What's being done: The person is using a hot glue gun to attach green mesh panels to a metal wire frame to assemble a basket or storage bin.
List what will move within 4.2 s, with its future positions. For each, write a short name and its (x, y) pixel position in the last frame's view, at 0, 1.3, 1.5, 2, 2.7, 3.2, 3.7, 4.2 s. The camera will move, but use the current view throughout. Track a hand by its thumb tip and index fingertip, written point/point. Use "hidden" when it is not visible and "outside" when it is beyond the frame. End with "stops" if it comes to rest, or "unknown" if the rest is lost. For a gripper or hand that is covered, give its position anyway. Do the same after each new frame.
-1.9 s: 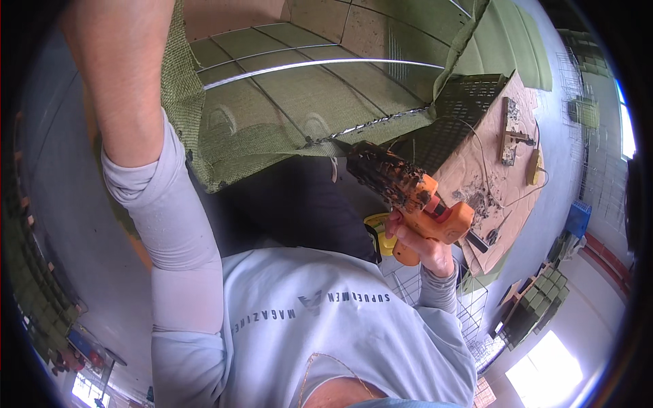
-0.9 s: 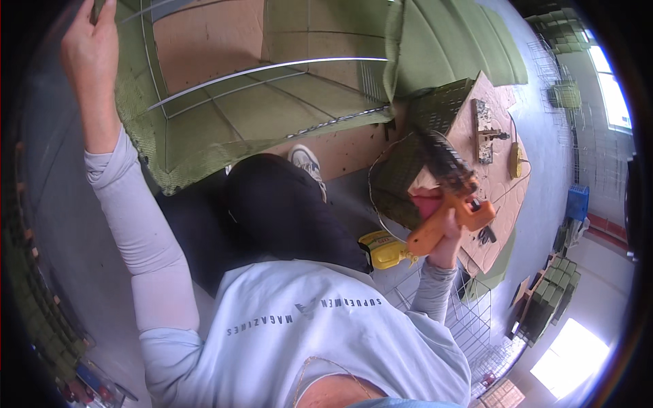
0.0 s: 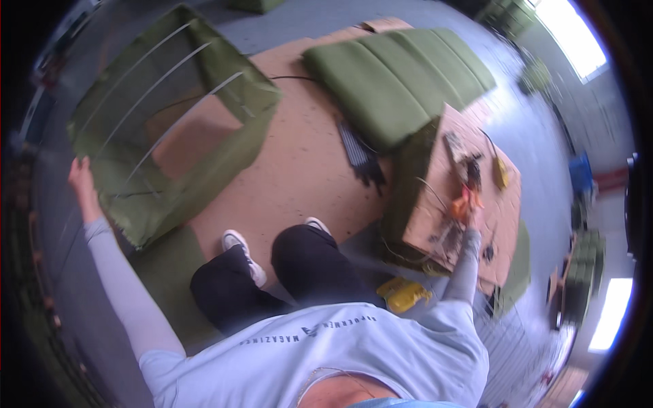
green mesh wire-frame basket: (173, 128) (215, 138) (209, 143) stops
left hand: (84, 157)/(79, 155) (91, 139)/(90, 134) (141, 219)/(136, 218) (243, 212)/(238, 213) (255, 216)/(257, 213) (264, 223)/(267, 218) (222, 241)/(214, 246) (217, 255)/(205, 256)
right hand: (466, 198)/(471, 195) (336, 135)/(335, 118) (287, 194)/(278, 185) (447, 228)/(437, 226) (424, 290)/(417, 298) (440, 274)/(440, 273) (236, 224)/(233, 218) (228, 241)/(235, 240)

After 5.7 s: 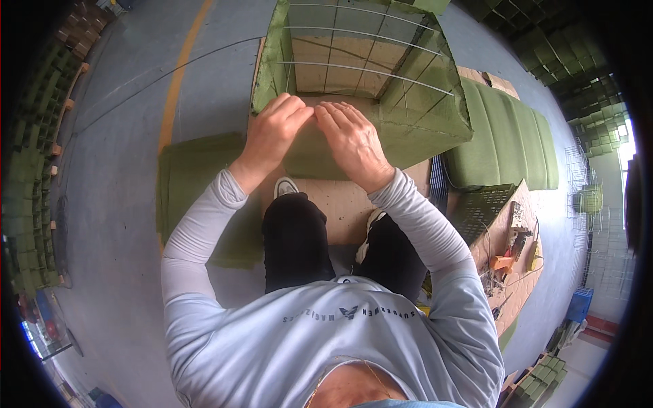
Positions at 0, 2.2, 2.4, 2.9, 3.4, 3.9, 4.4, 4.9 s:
left hand: (307, 121)/(312, 108) (408, 130)/(401, 124) (407, 131)/(402, 125) (291, 118)/(286, 111) (279, 118)/(276, 112) (276, 94)/(280, 81) (413, 149)/(424, 139) (423, 152)/(430, 140)
right hand: (327, 124)/(324, 108) (423, 130)/(423, 124) (419, 131)/(414, 118) (413, 128)/(411, 121) (410, 126)/(410, 123) (400, 121)/(396, 107) (442, 157)/(443, 144) (446, 153)/(446, 141)

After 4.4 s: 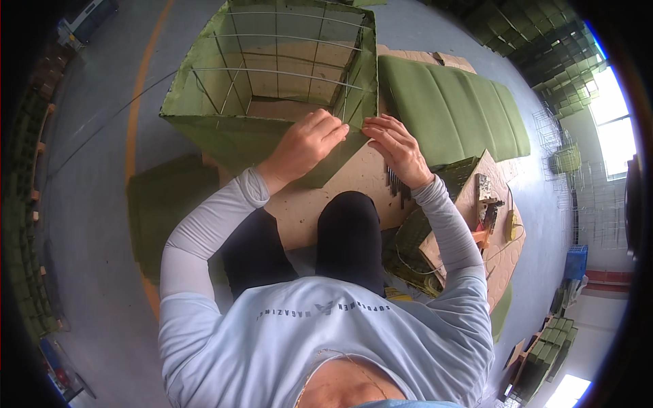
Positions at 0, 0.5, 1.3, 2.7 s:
right hand: (372, 142)/(369, 128) (372, 136)/(371, 125) (362, 119)/(354, 114) (358, 144)/(353, 135)

